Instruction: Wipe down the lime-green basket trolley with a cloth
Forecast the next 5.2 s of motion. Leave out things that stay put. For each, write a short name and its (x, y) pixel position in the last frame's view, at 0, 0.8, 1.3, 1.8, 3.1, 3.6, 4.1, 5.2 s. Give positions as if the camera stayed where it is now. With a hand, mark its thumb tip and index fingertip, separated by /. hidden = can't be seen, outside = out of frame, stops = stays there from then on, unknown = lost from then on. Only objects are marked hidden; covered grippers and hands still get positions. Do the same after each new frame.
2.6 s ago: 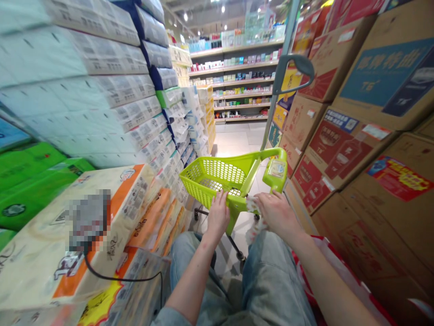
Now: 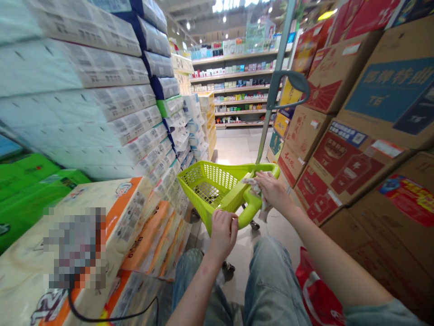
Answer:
small grey-white cloth: (258, 191) (266, 187) (245, 191) (261, 187) (252, 197) (270, 178) (252, 196) (262, 207)
left hand: (235, 220)/(238, 221) (234, 222)/(238, 223) (235, 222)/(239, 222) (239, 228)/(241, 222) (257, 228)/(252, 216) (256, 229)/(251, 217) (256, 228)/(251, 219) (236, 214)/(236, 200)
right hand: (259, 183)/(253, 180) (262, 174)/(257, 174) (249, 196)/(240, 189) (259, 175)/(254, 173) (261, 204)/(251, 197) (285, 163)/(276, 155) (262, 212)/(254, 201) (262, 202)/(263, 208)

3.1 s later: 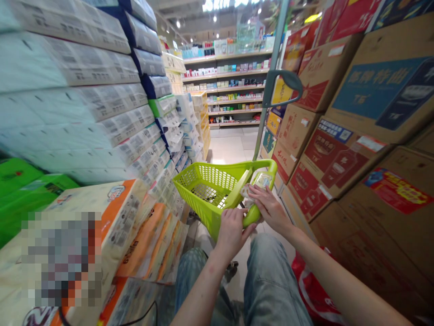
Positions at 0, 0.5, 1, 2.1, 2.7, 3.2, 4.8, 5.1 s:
lime-green basket trolley: (221, 189) (223, 191) (222, 191) (226, 190) (227, 193) (228, 195) stops
small grey-white cloth: (249, 195) (265, 175) (248, 194) (258, 204) (254, 202) hidden (259, 174) (266, 187)
left hand: (255, 225)/(249, 213) (253, 226)/(248, 214) (254, 225)/(248, 216) (233, 212)/(233, 199) (244, 213)/(241, 201) (251, 218)/(246, 209) (255, 219)/(251, 217) (258, 220)/(253, 215)
right hand: (257, 201)/(247, 195) (280, 160)/(270, 153) (259, 208)/(250, 198) (258, 199)/(260, 205) (254, 202)/(256, 205) unknown

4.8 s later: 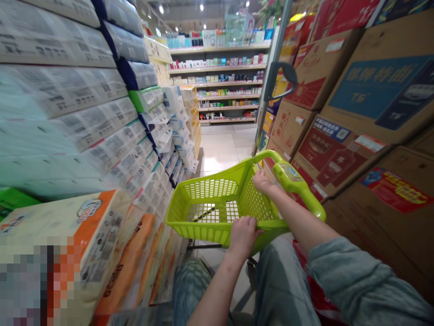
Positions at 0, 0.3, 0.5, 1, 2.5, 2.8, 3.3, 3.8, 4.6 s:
lime-green basket trolley: (229, 201) (230, 202) (228, 200) (226, 198) (238, 200) stops
small grey-white cloth: (258, 176) (268, 191) (277, 205) (261, 203) (290, 200) (268, 211) (263, 215) (272, 213) (274, 216)
left hand: (260, 228)/(255, 227) (263, 229)/(256, 223) (260, 220)/(255, 212) (232, 215)/(229, 216) (222, 225)/(219, 226) (226, 227)/(224, 229) (228, 232)/(226, 233) (228, 232)/(226, 233) (231, 233)/(229, 233)

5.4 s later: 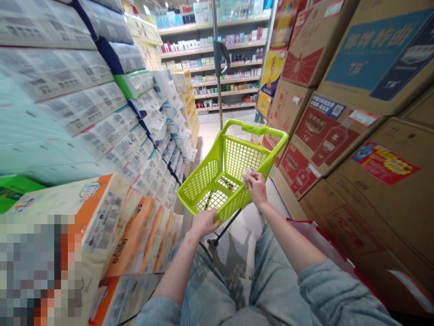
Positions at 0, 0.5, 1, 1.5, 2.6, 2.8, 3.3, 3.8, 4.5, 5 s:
small grey-white cloth: (250, 177) (234, 191) (244, 185) (257, 184) (234, 211) (242, 201) (224, 211) (246, 187) (248, 192) (244, 211)
left hand: (221, 219)/(217, 215) (220, 220)/(217, 218) (222, 221)/(219, 217) (223, 223)/(220, 219) (222, 209)/(226, 208) (215, 208)/(217, 212) (214, 211)/(213, 217) (225, 213)/(224, 219) (219, 214)/(217, 217) (226, 212)/(222, 214)
right hand: (247, 179)/(244, 176) (235, 197)/(231, 194) (246, 190)/(242, 185) (257, 186)/(255, 182) (232, 216)/(228, 211) (241, 206)/(239, 198) (226, 216)/(224, 206) (245, 186)/(243, 186) (246, 194)/(245, 190) (243, 218)/(242, 208)

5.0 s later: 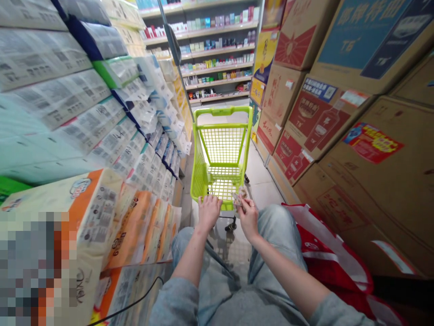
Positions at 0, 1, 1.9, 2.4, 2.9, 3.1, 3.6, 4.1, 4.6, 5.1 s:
small grey-white cloth: (239, 198) (243, 197) (243, 204) (246, 199) (248, 196) (238, 201) (261, 186) (240, 193) (239, 193) (255, 189)
left hand: (222, 201)/(218, 203) (223, 199)/(219, 201) (226, 198)/(223, 200) (231, 197)/(230, 196) (220, 198)/(221, 199) (223, 200)/(225, 198) (227, 203)/(230, 196) (220, 203)/(223, 198) (226, 201)/(225, 203) (230, 207)/(233, 201)
right hand: (239, 205)/(237, 195) (242, 201)/(241, 196) (243, 204)/(242, 200) (244, 198)/(247, 197) (247, 195)/(246, 193) (238, 200)/(237, 198) (260, 186)/(261, 182) (241, 199)/(237, 193) (238, 198)/(234, 190) (255, 193)/(249, 187)

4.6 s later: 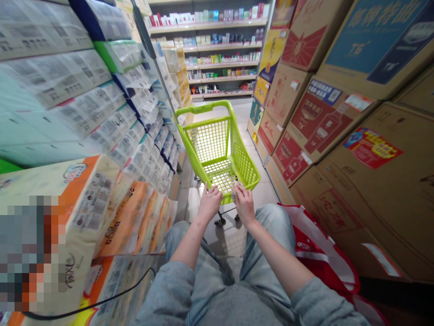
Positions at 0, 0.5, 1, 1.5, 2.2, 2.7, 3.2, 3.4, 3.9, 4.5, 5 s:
lime-green basket trolley: (218, 156) (218, 158) (217, 153) (216, 158) (210, 160) (210, 161) (207, 160) stops
small grey-white cloth: (237, 189) (253, 187) (238, 198) (265, 180) (261, 184) (259, 187) (259, 186) (255, 196) (254, 196) (258, 197) (253, 200)
left hand: (223, 197)/(223, 199) (227, 202)/(231, 197) (231, 198)/(234, 196) (234, 199)/(236, 198) (239, 197)/(244, 192) (238, 196)/(246, 185) (220, 186)/(219, 185) (220, 186)/(219, 186) (225, 186)/(223, 187) stops
right hand: (235, 195)/(232, 187) (253, 190)/(248, 184) (240, 202)/(236, 194) (264, 181)/(260, 179) unknown

